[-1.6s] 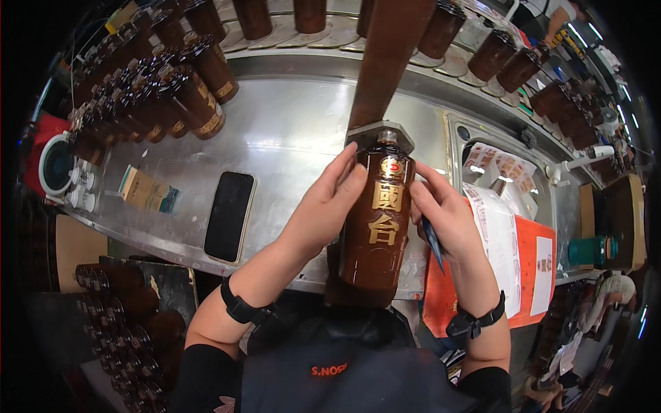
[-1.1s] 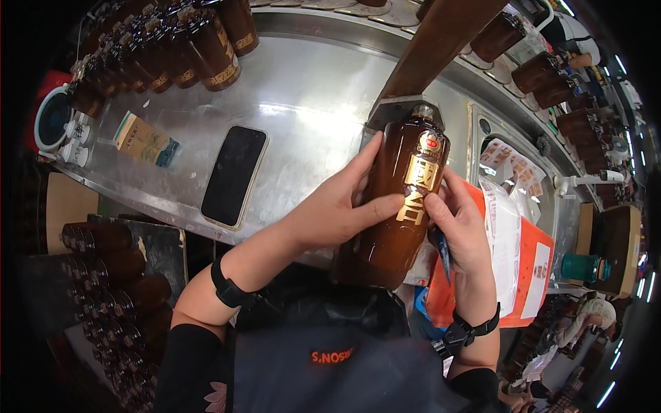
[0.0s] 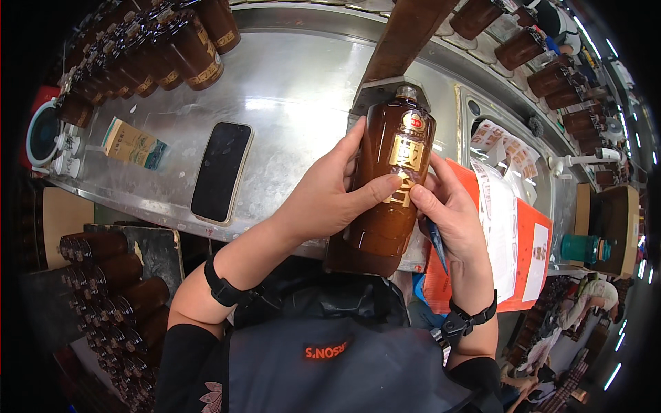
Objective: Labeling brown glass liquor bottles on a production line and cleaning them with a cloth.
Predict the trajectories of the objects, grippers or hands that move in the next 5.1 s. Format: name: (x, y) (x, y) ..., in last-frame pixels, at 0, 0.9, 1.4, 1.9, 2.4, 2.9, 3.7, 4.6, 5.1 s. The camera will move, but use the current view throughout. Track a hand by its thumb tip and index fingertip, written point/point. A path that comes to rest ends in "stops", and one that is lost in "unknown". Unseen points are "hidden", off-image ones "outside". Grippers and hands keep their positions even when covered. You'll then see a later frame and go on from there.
brown glass bottle with gold characters: (390, 186) (361, 161) (344, 145) (360, 142) (360, 164) (397, 181) (395, 176) (393, 179) (385, 178)
dark blue flat scraper: (436, 244) (384, 219) (370, 198) (374, 192) (404, 177) (445, 157) (389, 244) (423, 186) (423, 246)
left hand: (395, 180)/(366, 126) (340, 142)/(340, 118) (319, 118)/(319, 103) (358, 132)/(344, 119) (340, 143)/(339, 118) (400, 194)/(376, 131) (377, 267)/(361, 138) (382, 253)/(368, 144) (377, 202)/(349, 135)
right hand: (413, 190)/(418, 150) (379, 175)/(394, 136) (369, 167)/(392, 126) (370, 167)/(388, 129) (401, 164)/(392, 141) (437, 166)/(438, 139) (415, 252)/(395, 238) (422, 215)/(414, 190) (419, 194)/(419, 175)

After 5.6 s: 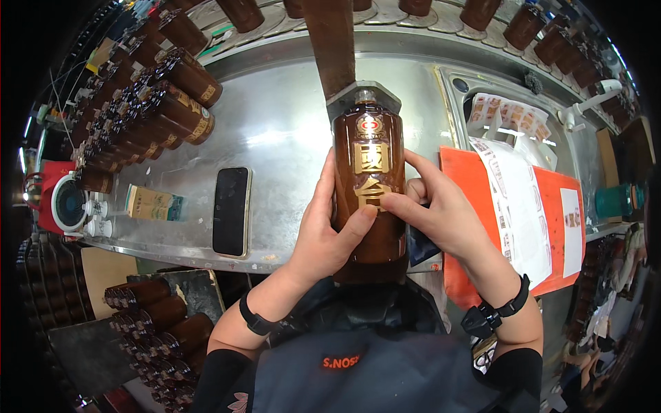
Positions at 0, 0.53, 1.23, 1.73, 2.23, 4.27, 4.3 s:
dark blue flat scraper: (420, 246) (405, 78) (384, 167) (388, 165) (407, 106) (427, 158) (410, 201)
left hand: (371, 210)/(339, 152) (378, 253)/(337, 158) (382, 260)/(341, 166) stops
right hand: (390, 201)/(404, 159) (388, 116)/(379, 91) (410, 209)/(368, 181) (420, 201)/(378, 171) (399, 105)/(392, 86) (430, 111)/(420, 89) (435, 103)/(426, 82)

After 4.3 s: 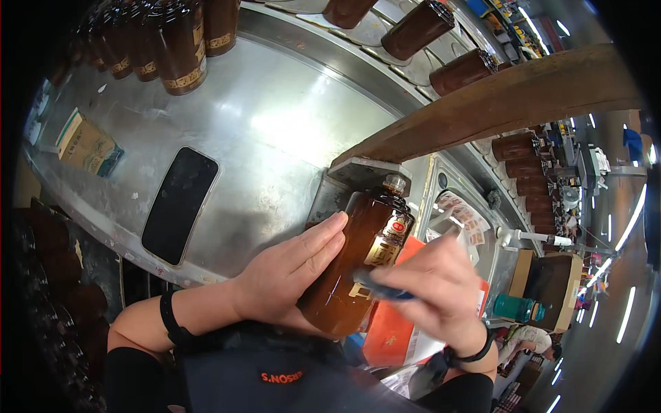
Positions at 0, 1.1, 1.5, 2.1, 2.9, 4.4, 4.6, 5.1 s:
dark blue flat scraper: (382, 286) (386, 261) (387, 259) (390, 262) (434, 211) (445, 252) (434, 251) (440, 245)
left hand: (338, 324)/(344, 237) (341, 328)/(348, 237) (340, 329)/(348, 236) (339, 328)/(349, 236) (338, 321)/(346, 237) (370, 243)/(357, 186) (385, 232)/(370, 185) (368, 211)/(368, 188)
right hand: (444, 218)/(451, 200) (395, 290)/(382, 259) (394, 292)/(378, 260) (403, 289)/(392, 260) (426, 220)/(434, 203) (442, 250)/(454, 233) (433, 249)/(447, 230) (441, 241)/(453, 225)

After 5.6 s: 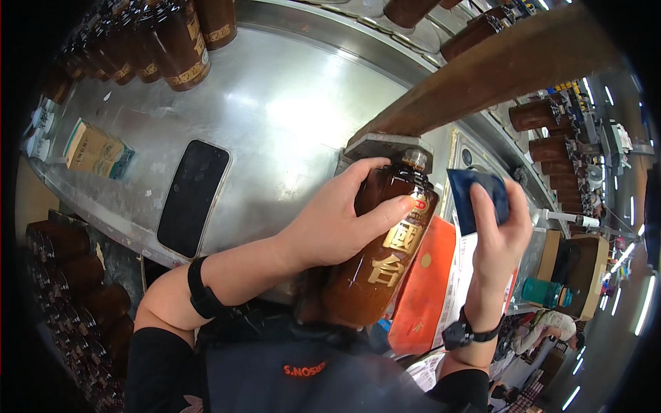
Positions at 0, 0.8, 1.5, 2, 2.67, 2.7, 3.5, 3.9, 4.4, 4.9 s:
dark blue flat scraper: (477, 198) (443, 229) (398, 272) (464, 254) (469, 225) (468, 221) (450, 215) (448, 220) (448, 220) (479, 235)
left hand: (399, 207)/(392, 172) (403, 215)/(390, 168) (377, 169)/(398, 169) (401, 205)/(398, 170) (397, 222)/(388, 166) (398, 224)/(389, 164) (400, 237)/(385, 160) (398, 238)/(387, 165) (402, 236)/(390, 162) (413, 221)/(393, 170)
right hand: (473, 191)/(485, 183) (450, 244)/(453, 217) (412, 292)/(395, 272) (448, 260)/(468, 244) (459, 225)/(478, 204) (457, 221)/(476, 198) (435, 218)/(449, 190) (433, 221)/(446, 197) (435, 223)/(448, 199) (475, 233)/(487, 221)

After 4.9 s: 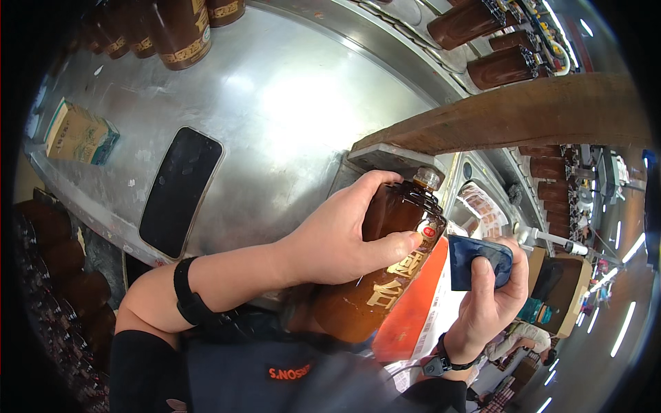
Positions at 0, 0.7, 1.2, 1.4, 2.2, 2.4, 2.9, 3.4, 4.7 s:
brown glass bottle with gold characters: (379, 261) (379, 260) (377, 263) (377, 263) (379, 259) (379, 257) (378, 262) (377, 260) (368, 248)
dark blue flat scraper: (479, 262) (470, 264) (447, 256) (445, 253) (462, 243) (454, 253) (479, 242) (446, 269) (445, 275)
left hand: (418, 244)/(398, 183) (395, 245)/(398, 182) (401, 260)/(402, 179) (401, 261)/(403, 178) (396, 255)/(397, 180) (393, 254)/(396, 180) (376, 277)/(359, 176) (344, 323)/(360, 236) (332, 303)/(352, 224)
right hand: (475, 260)/(488, 248) (445, 265)/(474, 249) (434, 277)/(436, 257) (443, 272)/(444, 249) (452, 246)/(469, 233) (443, 253)/(456, 241) (471, 243)/(484, 229) (435, 266)/(440, 250) (418, 291)/(429, 281)

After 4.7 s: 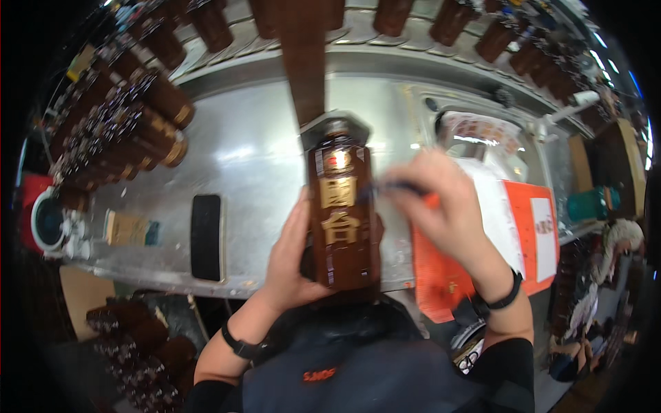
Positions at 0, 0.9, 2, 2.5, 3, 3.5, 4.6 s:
brown glass bottle with gold characters: (343, 210) (330, 203) (339, 208) stops
dark blue flat scraper: (395, 190) (322, 258) (525, 197) (511, 194) (491, 167) (491, 163) (498, 176)
left hand: (346, 273)/(309, 196) (342, 274)/(302, 202) (344, 268)/(303, 198) (351, 275)/(319, 209) (352, 276)/(361, 233) (353, 276)/(356, 240) (358, 276)/(334, 226)
right hand: (384, 219)/(373, 201) (361, 184)/(364, 169) (510, 171)/(508, 177) (484, 174)/(483, 160) (465, 155)/(470, 153) (470, 151)/(470, 149) (489, 149)/(485, 144)

